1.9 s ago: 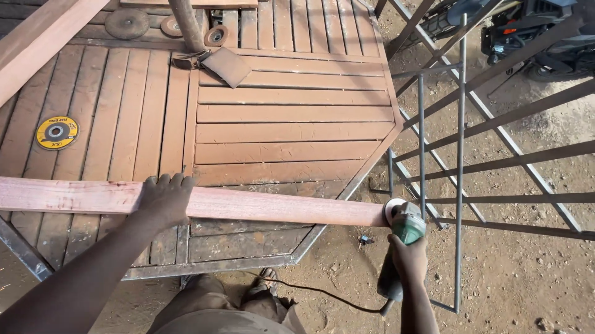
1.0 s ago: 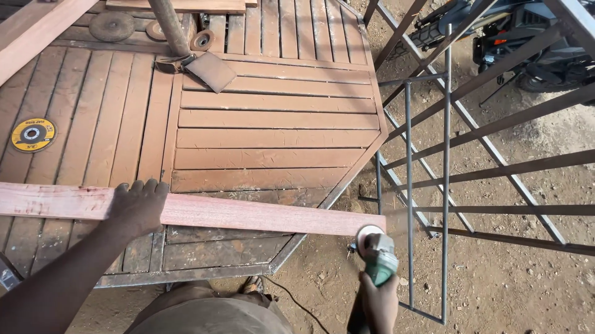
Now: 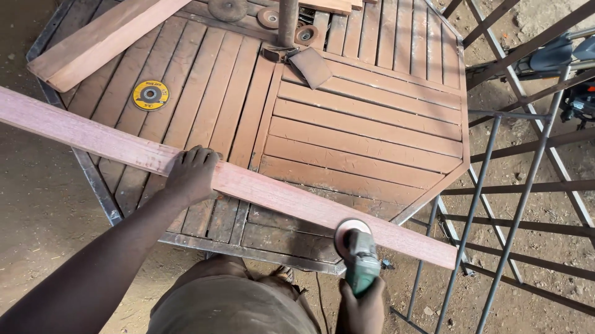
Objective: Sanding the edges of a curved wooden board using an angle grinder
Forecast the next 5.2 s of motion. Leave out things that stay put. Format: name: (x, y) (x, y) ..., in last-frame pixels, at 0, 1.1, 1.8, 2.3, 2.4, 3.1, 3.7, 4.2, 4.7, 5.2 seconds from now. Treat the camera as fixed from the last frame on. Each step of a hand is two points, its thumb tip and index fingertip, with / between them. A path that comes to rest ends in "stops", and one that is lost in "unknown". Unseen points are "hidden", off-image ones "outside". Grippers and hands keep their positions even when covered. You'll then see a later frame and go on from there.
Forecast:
curved wooden board: (200, 172) (187, 167) (286, 201) (286, 201) (286, 201) (286, 201) (69, 130) (4, 95) (1, 91) outside
green corded angle grinder: (361, 267) (374, 273) (509, 274) (521, 277) (516, 274) (469, 237) (190, 85) outside outside outside
left hand: (214, 196)/(217, 159) (226, 195)/(226, 167) (370, 307)/(354, 293) (369, 295)/(356, 292) (382, 300)/(359, 291) (347, 278)/(329, 273) (56, 144)/(61, 161) outside outside outside
right hand: (342, 282)/(366, 285) (359, 275)/(380, 282) (503, 266)/(503, 270) (511, 267)/(510, 270) (507, 264)/(505, 271) (450, 235)/(451, 240) (190, 86)/(196, 101) outside outside outside

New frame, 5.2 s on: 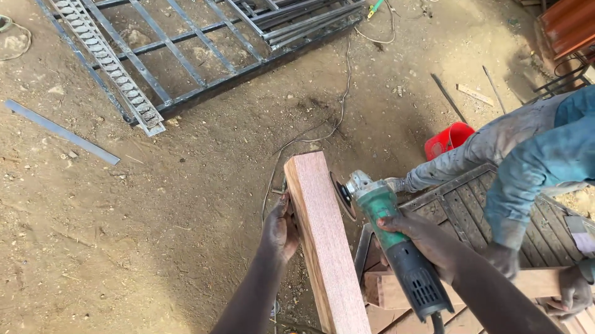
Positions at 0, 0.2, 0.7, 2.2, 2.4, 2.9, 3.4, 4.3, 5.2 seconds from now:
curved wooden board: (324, 246) (324, 255) (330, 289) outside outside outside outside outside outside
green corded angle grinder: (392, 237) (400, 271) outside outside outside outside outside outside outside
left hand: (288, 196)/(301, 195) (284, 208)/(303, 205) (314, 303)/(316, 326) outside outside outside outside outside outside
right hand: (381, 223)/(379, 227) (388, 256)/(388, 254) outside outside outside outside outside outside outside

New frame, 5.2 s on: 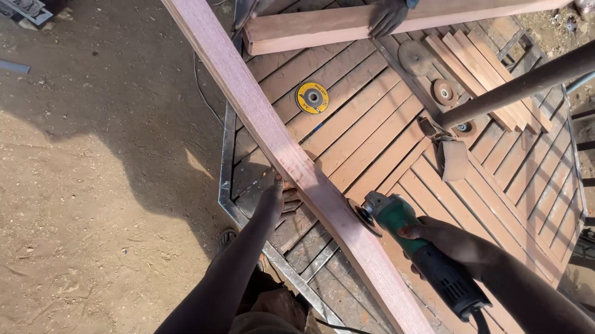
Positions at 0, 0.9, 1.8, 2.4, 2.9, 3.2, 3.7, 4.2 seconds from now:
curved wooden board: (299, 169) (216, 43) (197, 18) (171, 6) (174, 34) (189, 58) (160, 16) (175, 36)
green corded angle grinder: (418, 243) hidden outside outside outside outside outside (215, 21)
left hand: (277, 176)/(291, 186) (183, 47)/(207, 59) (175, 28)/(198, 57) outside/(185, 10) (141, 18)/(159, 48) (212, 62)/(230, 75) (175, 36)/(197, 62) (197, 67)/(206, 99)

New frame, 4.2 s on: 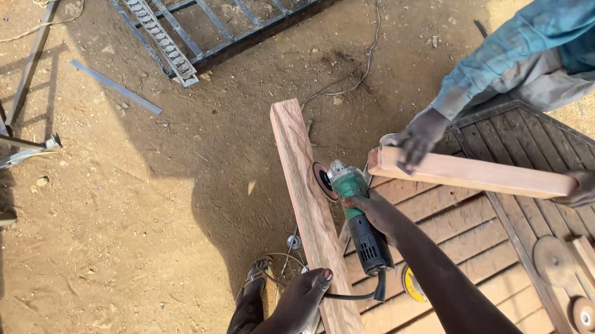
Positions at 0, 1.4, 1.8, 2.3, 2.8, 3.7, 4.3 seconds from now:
curved wooden board: (314, 218) (336, 320) (349, 325) outside outside (351, 319) (338, 316)
green corded angle grinder: (358, 213) outside outside outside outside outside outside
left hand: (329, 271)/(322, 296) outside outside outside outside outside outside
right hand: (346, 203)/(347, 200) outside outside outside outside outside outside

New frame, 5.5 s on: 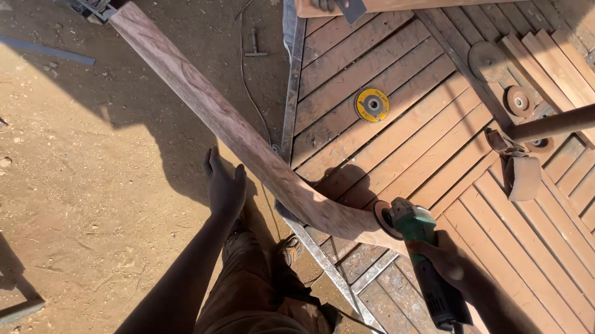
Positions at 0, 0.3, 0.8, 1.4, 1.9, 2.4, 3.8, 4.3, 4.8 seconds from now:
curved wooden board: (307, 204) (307, 204) (307, 204) (307, 204) (220, 113) (251, 132) (314, 149) (309, 163) (234, 129)
green corded angle grinder: (425, 258) (366, 223) (275, 143) (165, 10) (148, 7) (304, 155) hidden hidden (259, 96)
left hand: (244, 168)/(216, 148) (160, 125)/(185, 125) (133, 101)/(176, 105) (138, 97)/(180, 103) (152, 60)/(172, 75) (168, 24)/(159, 55) (178, 42)/(167, 71) (185, 54)/(168, 92) (153, 92)/(174, 90)
right hand: (413, 243)/(423, 245) (354, 210)/(362, 213) (267, 127)/(269, 144) outside/(163, 11) outside/(150, 8) (285, 162)/(301, 166) unknown

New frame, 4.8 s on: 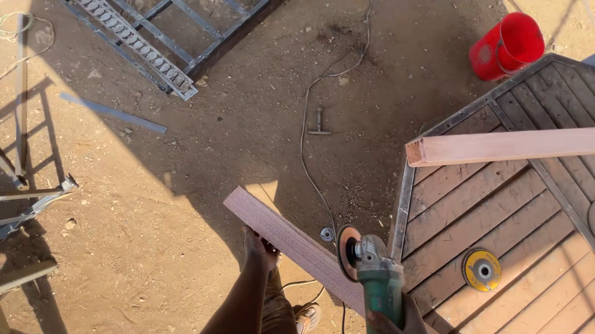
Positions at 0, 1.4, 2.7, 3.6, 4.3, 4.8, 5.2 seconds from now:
curved wooden board: (321, 264) (305, 259) outside outside outside outside outside
green corded angle grinder: (379, 283) (351, 276) outside outside outside outside outside
left hand: (247, 225)/(266, 220) (244, 230)/(259, 227) outside outside outside/(447, 331) stops
right hand: (370, 307)/(383, 293) (332, 281)/(351, 259) outside outside outside outside outside

